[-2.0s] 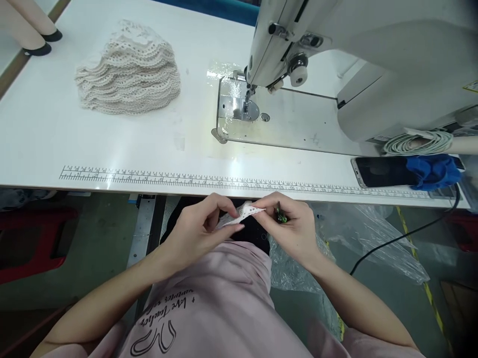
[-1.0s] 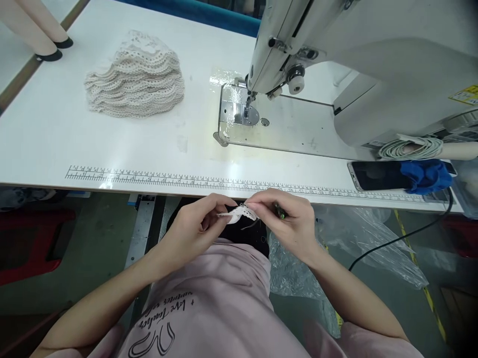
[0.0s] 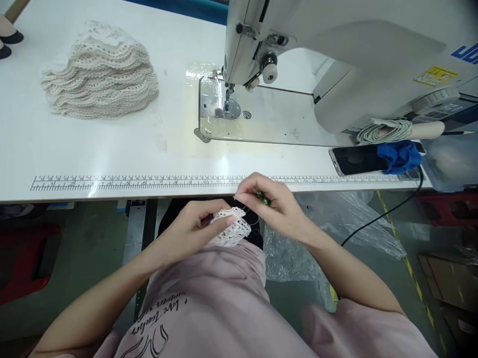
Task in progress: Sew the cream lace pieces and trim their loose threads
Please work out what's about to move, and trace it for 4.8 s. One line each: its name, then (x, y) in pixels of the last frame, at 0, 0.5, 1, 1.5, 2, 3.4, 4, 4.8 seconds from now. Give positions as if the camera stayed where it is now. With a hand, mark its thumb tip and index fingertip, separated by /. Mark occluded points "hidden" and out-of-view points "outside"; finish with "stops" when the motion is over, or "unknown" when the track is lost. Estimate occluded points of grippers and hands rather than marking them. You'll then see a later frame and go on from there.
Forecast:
cream lace piece: (231, 227) (207, 235) (220, 228) (219, 213) (223, 214) (229, 216) (228, 228) (236, 221)
green thread snips: (263, 198) (261, 202) (274, 204) (266, 202) (266, 204) (274, 194) (274, 214) (305, 162)
left hand: (236, 218)/(229, 230) (229, 212)/(233, 226) (233, 209)/(231, 213) (216, 195)/(216, 204) (222, 198)/(221, 204) (230, 212)/(233, 200) (236, 211)/(233, 222) (224, 217)/(236, 227)
right hand: (237, 199)/(235, 203) (246, 197)/(248, 213) (245, 206)/(249, 205) (240, 202)/(245, 213) (241, 202)/(241, 208) (245, 194)/(247, 198) (251, 208)/(250, 214) (299, 161)/(293, 149)

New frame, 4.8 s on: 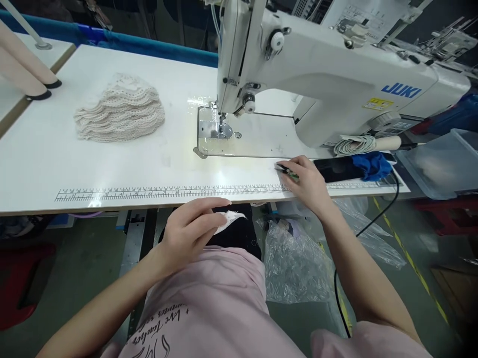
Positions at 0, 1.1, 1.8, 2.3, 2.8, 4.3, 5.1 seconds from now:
cream lace piece: (228, 220) (223, 207) (225, 209) (243, 223) (233, 162) (230, 139) (232, 140)
green thread snips: (289, 173) (286, 155) stops
left hand: (218, 217)/(227, 224) (215, 204)/(224, 200) (217, 204)/(220, 211) (236, 206)/(235, 211) (221, 152)/(220, 144) (226, 146)/(226, 133) (225, 145)/(224, 132)
right hand: (283, 171)/(278, 162) (239, 204)/(232, 209) (240, 208)/(235, 212) (255, 207)/(247, 208) (229, 142)/(224, 146) (228, 137)/(229, 126) (228, 136)/(229, 122)

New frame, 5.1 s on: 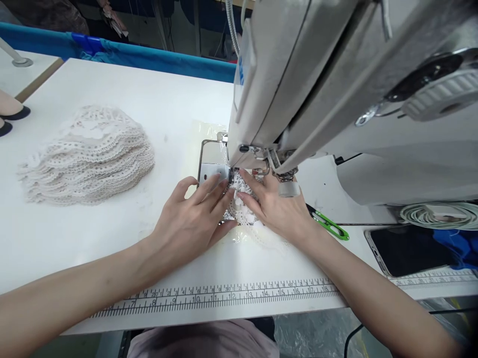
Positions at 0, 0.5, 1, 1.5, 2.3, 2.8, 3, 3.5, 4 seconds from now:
cream lace piece: (244, 202) (242, 199) (241, 188) (239, 191) (242, 184) (243, 182) (242, 180) (243, 182) (240, 184)
left hand: (234, 214)/(233, 190) (234, 213)/(234, 190) (230, 193)/(230, 191) (228, 196)/(232, 199) (228, 219)/(235, 199) (228, 210)/(234, 192) (228, 208)/(233, 189) (227, 212)/(231, 197) (231, 205)/(231, 188)
right hand: (239, 193)/(242, 168) (241, 205)/(245, 191) (252, 194)/(246, 192) (243, 200)/(238, 199) (244, 212)/(233, 210) (244, 204)/(232, 201) (241, 202)/(233, 197) (240, 207)/(235, 196) (239, 203)/(235, 190)

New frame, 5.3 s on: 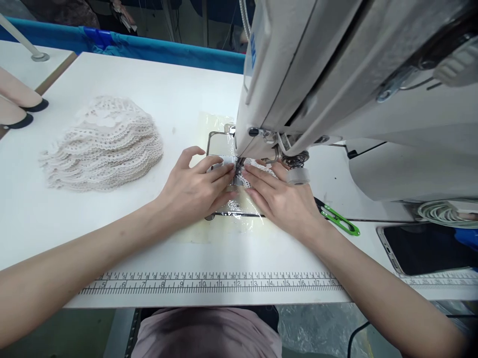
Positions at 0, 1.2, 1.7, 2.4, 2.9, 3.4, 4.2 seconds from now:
cream lace piece: (247, 171) (252, 194) (229, 172) (227, 173) (228, 176) stops
left hand: (235, 188)/(236, 177) (231, 205)/(237, 189) (233, 192)/(231, 172) (237, 203)/(242, 180) (236, 204)/(242, 180) (225, 202)/(232, 192) (237, 175)/(233, 173)
right hand: (248, 188)/(243, 172) (284, 180)/(259, 178) (271, 191)/(249, 188) (263, 194)/(242, 187) (261, 194)/(243, 186) (260, 192)/(244, 184) (246, 170)/(243, 173)

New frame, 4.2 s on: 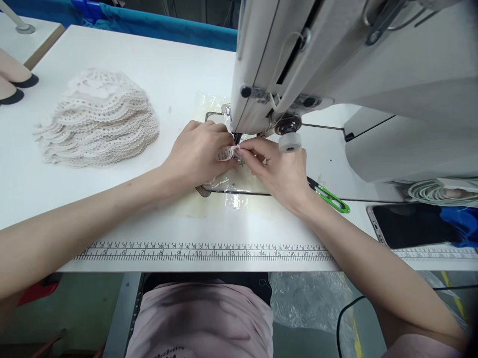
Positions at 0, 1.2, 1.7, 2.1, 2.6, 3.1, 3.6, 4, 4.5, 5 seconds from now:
cream lace piece: (228, 153) (223, 152) (220, 145) (219, 143) (218, 140) (220, 144) (220, 142) stops
left hand: (233, 153)/(230, 153) (224, 174)/(239, 165) (224, 170)/(238, 160) (225, 169)/(237, 159) (226, 164)/(236, 155) (222, 172)/(235, 164) (227, 173)/(234, 163) (226, 171)/(234, 160) (226, 172)/(233, 161) (228, 175)/(235, 162)
right hand: (242, 146)/(240, 152) (241, 184)/(232, 171) (240, 179)/(233, 168) (241, 180)/(235, 167) (240, 176)/(237, 164) (259, 168)/(237, 164) stops

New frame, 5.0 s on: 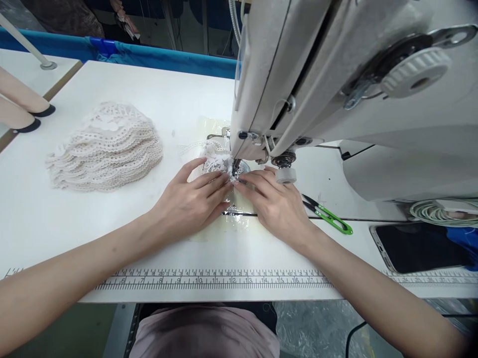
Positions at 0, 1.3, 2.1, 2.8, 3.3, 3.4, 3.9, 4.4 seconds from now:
cream lace piece: (220, 163) (215, 154) (199, 233) (132, 280) (110, 263) (107, 253) (35, 162) (110, 124)
left hand: (228, 198)/(235, 185) (227, 189)/(233, 174) (208, 200)/(200, 213) (161, 229)/(163, 229) (102, 222)/(122, 211) (80, 222)/(104, 206) (11, 113)/(35, 109) (101, 98)/(109, 97)
right hand: (257, 190)/(236, 183) (263, 188)/(242, 179) (227, 245)/(217, 225) (173, 258)/(172, 266) (131, 242)/(138, 253) (116, 237)/(130, 247) (42, 132)/(65, 146) (135, 113)/(143, 118)

